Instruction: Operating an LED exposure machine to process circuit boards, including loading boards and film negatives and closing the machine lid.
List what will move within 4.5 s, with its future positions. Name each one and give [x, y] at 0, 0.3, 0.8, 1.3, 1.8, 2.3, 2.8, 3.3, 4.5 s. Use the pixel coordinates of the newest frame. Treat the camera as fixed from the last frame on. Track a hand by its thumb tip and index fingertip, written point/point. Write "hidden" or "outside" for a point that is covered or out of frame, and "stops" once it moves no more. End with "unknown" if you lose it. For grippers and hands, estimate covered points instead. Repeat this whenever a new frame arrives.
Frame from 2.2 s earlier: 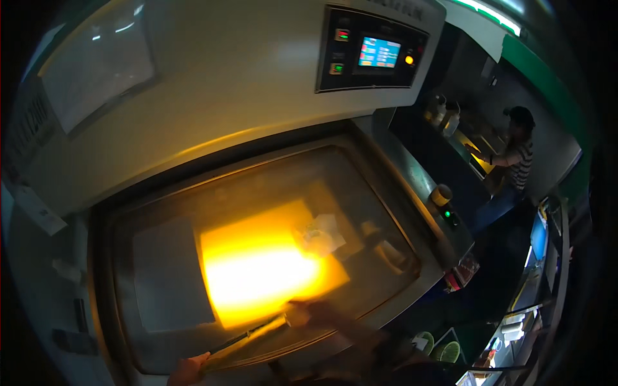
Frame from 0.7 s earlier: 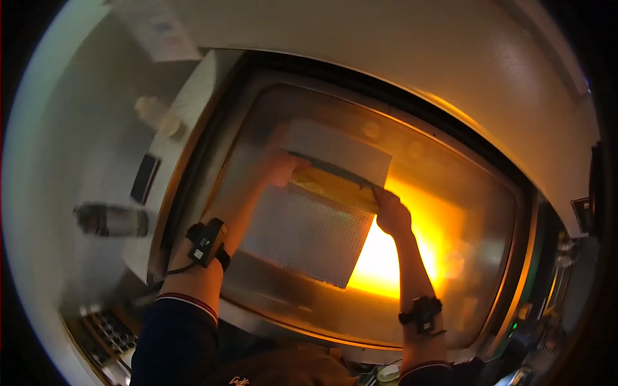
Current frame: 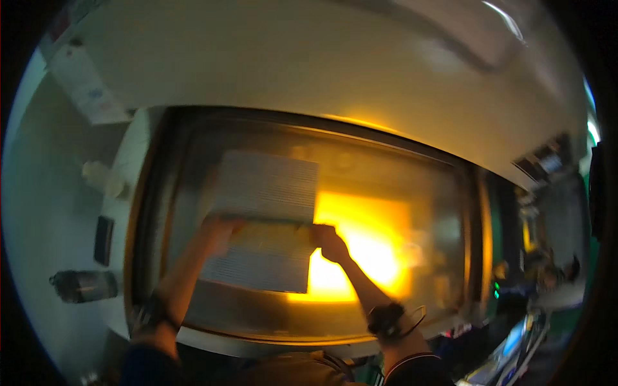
yellow taped squeegee: [272, 234] [265, 281] [309, 295] [298, 299] [308, 327] stops
upper exposure frame lid with black handle: hidden hidden [342, 146] [342, 146] [367, 232] [410, 266] [303, 127] stops
green circuit board: hidden hidden hidden [350, 367] [350, 367] [350, 367] [350, 367] [242, 277] outside
left hand: [239, 243]/[242, 222] [222, 290]/[235, 270] [260, 312]/[276, 297] [280, 313]/[277, 294] [285, 329]/[308, 337] outside outside/[382, 380] [239, 328]/[224, 298] outside
right hand: [325, 247]/[314, 235] [308, 297]/[303, 278] [345, 345]/[359, 330] outside [365, 378]/[364, 377] [354, 368]/[356, 366] [325, 344]/[328, 338] [304, 278]/[332, 268] outside

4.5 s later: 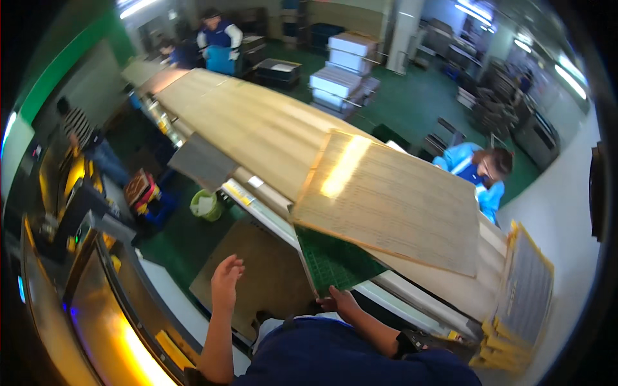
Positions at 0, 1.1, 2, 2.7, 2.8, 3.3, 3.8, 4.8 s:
upper exposure frame lid with black handle: [43, 309] [43, 309] [43, 309] [43, 311] [47, 294] [109, 361] [125, 377] [146, 384]
green circuit board: [333, 259] [345, 250] [345, 250] [345, 250] [345, 250] hidden hidden hidden
board covered with beige film negative: [388, 201] [202, 256] outside outside stops
left hand: [231, 267]/[231, 258] [145, 328]/[150, 319] outside outside outside [168, 369]/[171, 359] outside [163, 377]/outside
right hand: [329, 287]/[321, 294] [286, 320]/[286, 319] [81, 350]/[66, 341] [94, 381]/[88, 376] [103, 376]/[97, 372] [174, 354]/[173, 353] [185, 334]/[184, 332] [185, 323]/[186, 325]

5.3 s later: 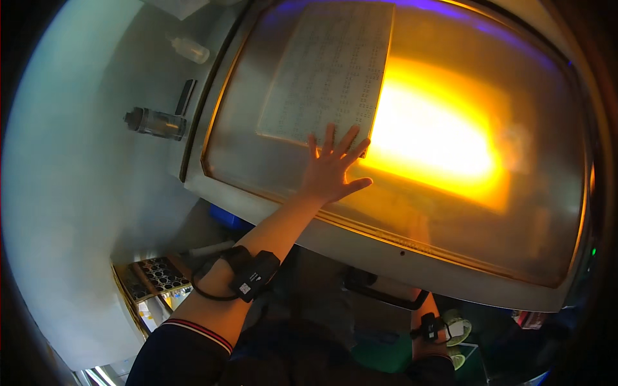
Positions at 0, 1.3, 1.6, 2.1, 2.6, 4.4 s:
yellow taped squeegee: hidden [466, 363] [366, 227] [334, 82] [359, 10] [371, 46]
upper exposure frame lid with black handle: [401, 125] [423, 104] stops
left hand: [371, 185]/[365, 141] [394, 229]/[423, 185] [299, 228]/[317, 194] [286, 79]/[303, 70] [319, 14]/[332, 4] [321, 47]/[341, 37]
right hand: [415, 259]/[417, 253] [431, 381]/[443, 373] [421, 268]/[414, 243] [402, 99]/[388, 81] [420, 11]/outside [441, 61]/[418, 43]

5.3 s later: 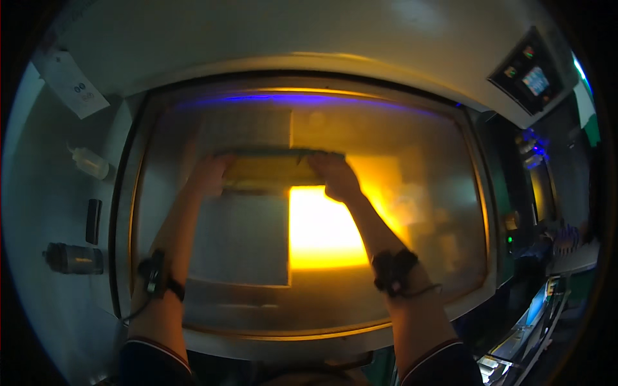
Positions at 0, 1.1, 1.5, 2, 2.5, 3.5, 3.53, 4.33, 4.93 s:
yellow taped squeegee: [273, 170] [353, 296] [350, 294] [255, 252] [298, 151] [328, 296] [332, 298] [356, 287] hidden
lower exposure frame lid with black handle: hidden hidden hidden hidden hidden hidden hidden [322, 163] [302, 196]
left hand: [216, 183]/[228, 161] [294, 328]/[304, 301] [299, 321]/[307, 300] [213, 263]/[219, 239] [244, 178]/[252, 155] [287, 331]/[285, 312] [295, 335]/[291, 319] [271, 369]/[272, 370] [213, 352]/[216, 351]
right hand: [327, 180]/[309, 162] [500, 240]/[508, 230] [486, 235]/[495, 225] unknown

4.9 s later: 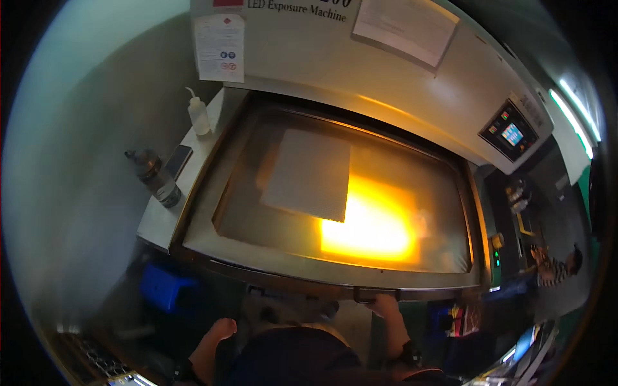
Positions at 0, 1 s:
lower exposure frame lid with black handle: [352, 198] [410, 175]
left hand: [234, 329]/[235, 330] [274, 219]/[242, 202]
right hand: [366, 304]/[372, 298] [474, 212]/[478, 207]

